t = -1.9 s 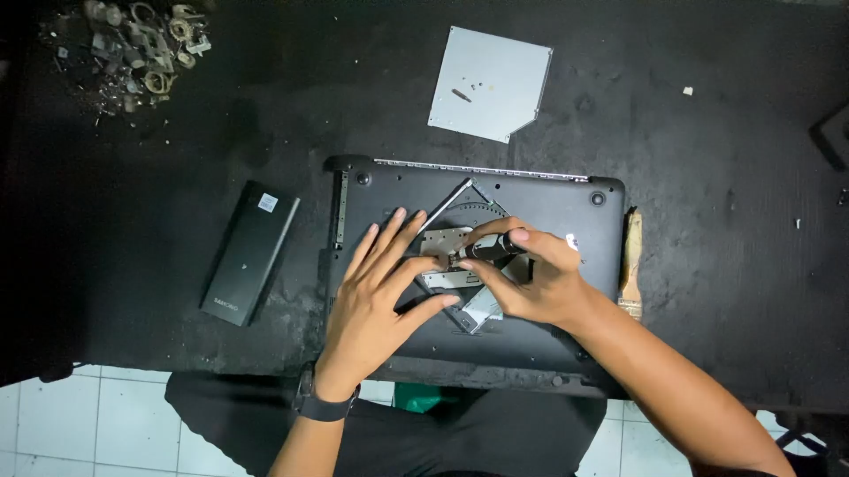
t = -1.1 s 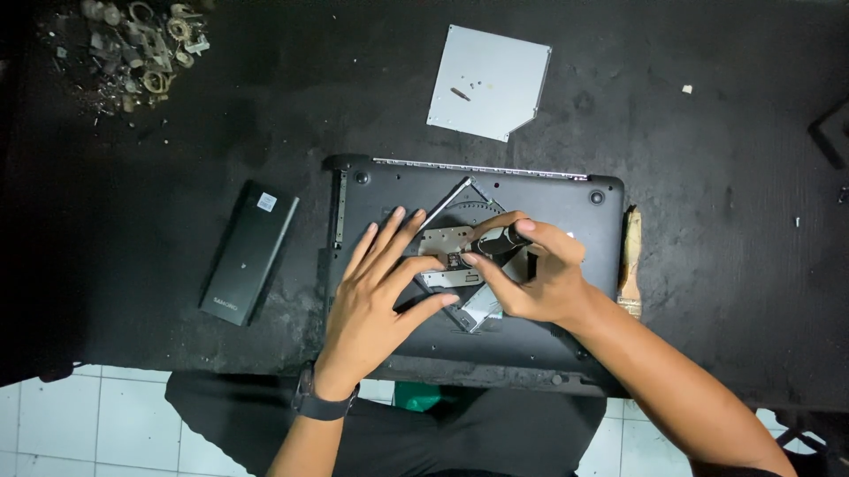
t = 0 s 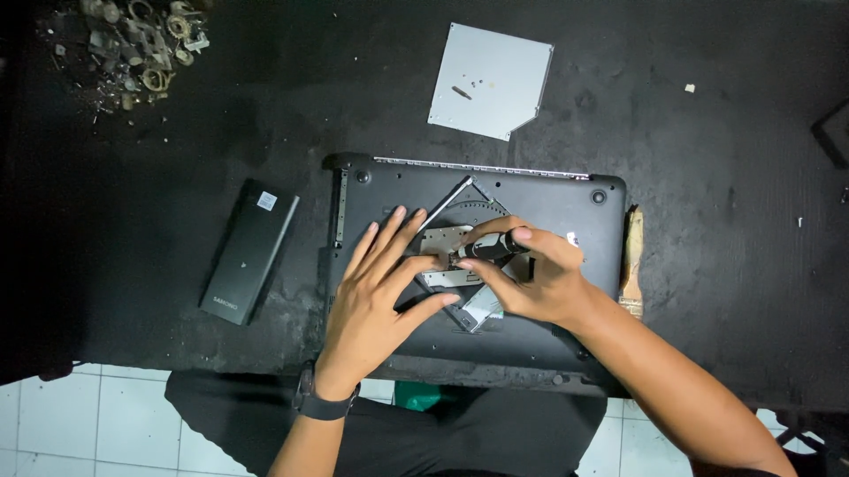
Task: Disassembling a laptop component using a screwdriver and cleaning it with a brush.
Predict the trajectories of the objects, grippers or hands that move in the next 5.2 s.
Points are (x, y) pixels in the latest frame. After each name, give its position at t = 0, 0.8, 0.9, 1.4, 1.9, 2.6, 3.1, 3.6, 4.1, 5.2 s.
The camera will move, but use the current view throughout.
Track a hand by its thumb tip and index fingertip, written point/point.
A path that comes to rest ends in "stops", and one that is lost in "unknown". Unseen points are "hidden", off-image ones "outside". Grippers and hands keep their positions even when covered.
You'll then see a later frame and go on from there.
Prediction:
black and silver screwdriver: (488, 248) (503, 240) (500, 242) (495, 241) (491, 246) (496, 240) (502, 236) (502, 230) (522, 212) (607, 194)
left hand: (459, 298)/(445, 267) (458, 299)/(445, 268) (458, 298)/(445, 269) (458, 298)/(445, 269) (459, 298)/(442, 269) (459, 298)/(446, 270) (458, 298)/(449, 263) (458, 297)/(453, 261) (455, 294)/(452, 255) (264, 308)/(209, 269)
right hand: (470, 260)/(507, 221) (478, 256)/(526, 220) (478, 255)/(522, 220) (473, 255)/(511, 220) (468, 260)/(510, 221) (473, 253)/(514, 214) (480, 251)/(524, 212) (482, 245)/(526, 209) (491, 230)/(552, 186) (591, 207)/(639, 136)

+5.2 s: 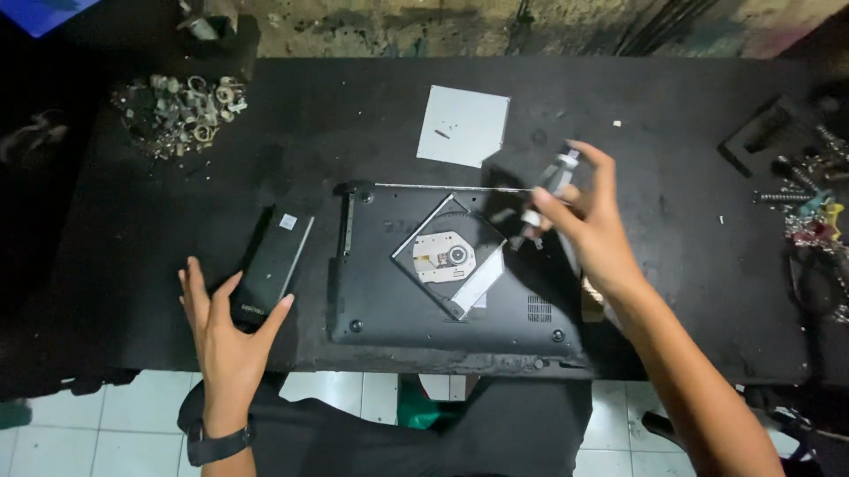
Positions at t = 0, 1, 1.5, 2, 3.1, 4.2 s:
black and silver screwdriver: (549, 189) (669, 280) (683, 279) (500, 190) (487, 211) (480, 218)
opened optical disc drive: (451, 257) (451, 257) (451, 257) (439, 244) stops
left hand: (286, 303)/(241, 272) (267, 292)/(242, 270) (447, 290)/(425, 230) (461, 283)/(410, 223) (451, 283)/(415, 226) (451, 282)/(415, 226)
right hand: (537, 198)/(567, 148) (657, 281)/(709, 259) (665, 282)/(730, 261) (478, 212)/(523, 161) (474, 227)/(507, 187) (470, 234)/(499, 197)

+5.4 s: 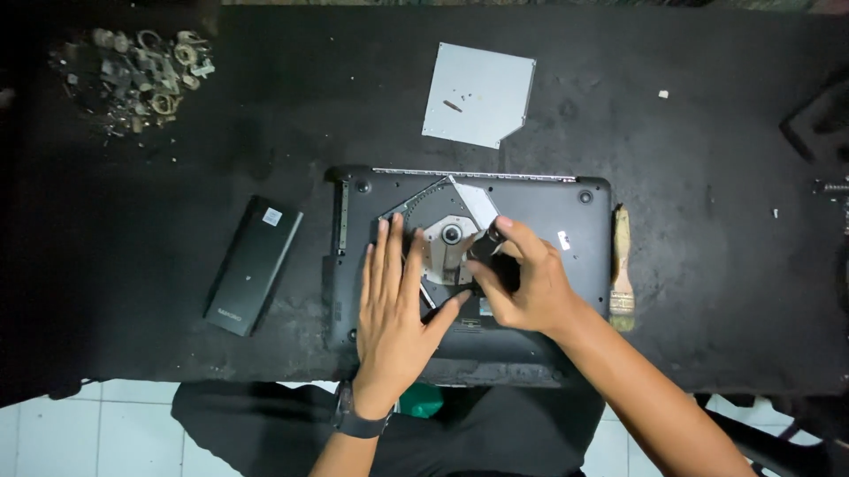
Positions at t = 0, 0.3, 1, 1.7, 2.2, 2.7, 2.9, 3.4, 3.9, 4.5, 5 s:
black and silver screwdriver: (488, 242) (479, 253) (485, 253) (486, 242) (491, 236) (481, 267) (488, 239) (478, 270) (488, 240) (487, 238) (481, 258)
left hand: (465, 294)/(419, 228) (463, 298)/(423, 228) (467, 299)/(424, 254) (467, 297)/(421, 257) (466, 300)/(419, 272) (467, 298)/(423, 220) stops
right hand: (476, 261)/(498, 222) (471, 269)/(492, 225) (474, 263)/(493, 235) (478, 253)/(499, 227) (481, 253)/(516, 223) (469, 281)/(488, 243) (476, 253)/(503, 224) (466, 282)/(481, 251) (477, 257)/(503, 226) (478, 251)/(506, 227) (470, 276)/(494, 237)

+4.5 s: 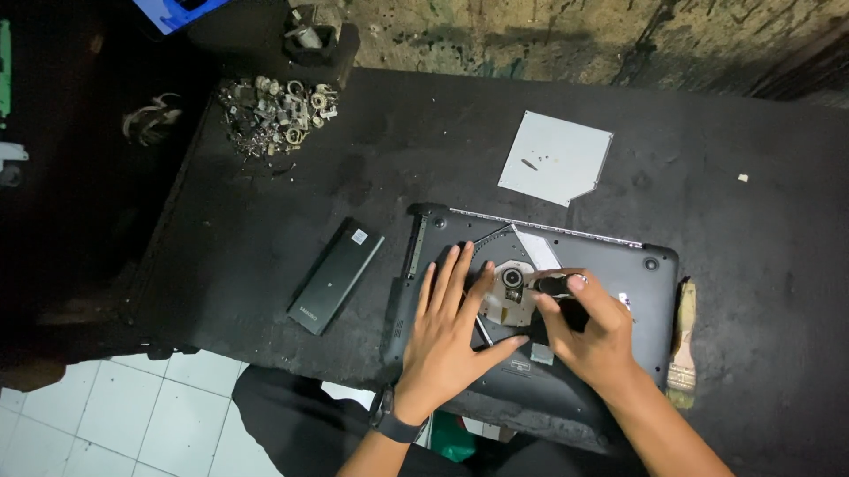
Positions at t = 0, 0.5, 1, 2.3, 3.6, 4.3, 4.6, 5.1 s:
black and silver screwdriver: (552, 285) (543, 302) (547, 301) (552, 288) (543, 312) (583, 277) (572, 276) (567, 276)
right hand: (540, 297)/(572, 277) (530, 319)/(560, 284) (534, 312)/(560, 290) (539, 300)/(571, 279) (526, 322)/(554, 294) (559, 285)/(616, 268) (551, 285)/(598, 262) (547, 286)/(591, 266)

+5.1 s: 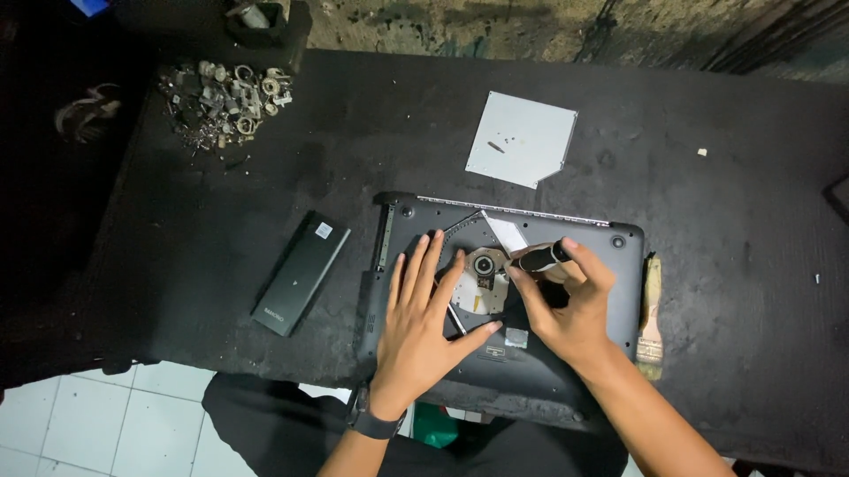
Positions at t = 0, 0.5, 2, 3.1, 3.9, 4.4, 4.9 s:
black and silver screwdriver: (539, 258) (536, 260) (542, 242) (517, 273) (527, 265) (517, 281) (512, 291)
right hand: (519, 269)/(562, 247) (518, 272)/(560, 249) (523, 264)/(571, 217) (504, 290)/(540, 249) (511, 281)/(545, 255) (501, 300)/(532, 261) (499, 301)/(520, 275)

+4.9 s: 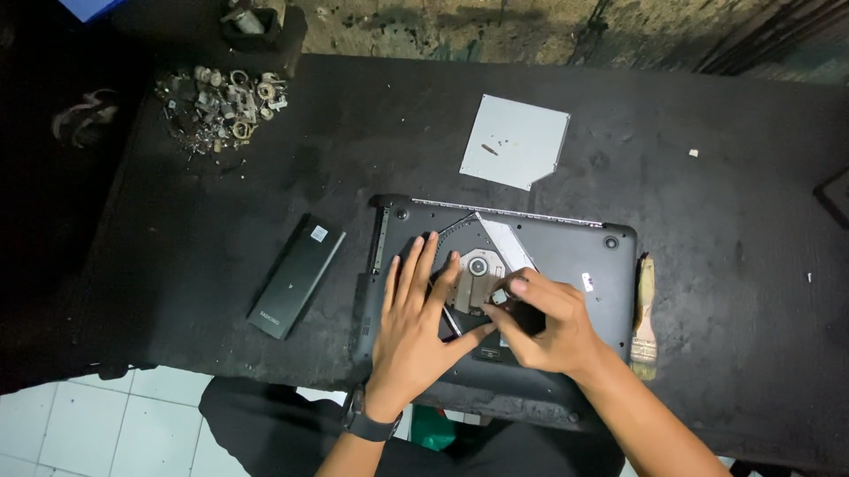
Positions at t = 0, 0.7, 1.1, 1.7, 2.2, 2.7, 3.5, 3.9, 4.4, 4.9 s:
black and silver screwdriver: (504, 294) (507, 291) (536, 270) (541, 253) (534, 255) (542, 247) (540, 243) (544, 247) (544, 242) (545, 236)
left hand: (490, 325)/(461, 250) (493, 326)/(462, 248) (496, 325)/(463, 247) (489, 323)/(475, 258) (489, 326)/(484, 295) (492, 326)/(489, 287) (488, 324)/(488, 278) (487, 325)/(490, 276) (498, 340)/(479, 262) (501, 341)/(468, 290)
right hand: (491, 304)/(511, 278) (491, 306)/(516, 274) (513, 279)/(565, 272) (520, 263)/(567, 236) (513, 265)/(558, 236) (518, 261)/(567, 228) (516, 261)/(566, 222) (517, 260)/(570, 235) (523, 255)/(570, 213) (525, 251)/(570, 205)

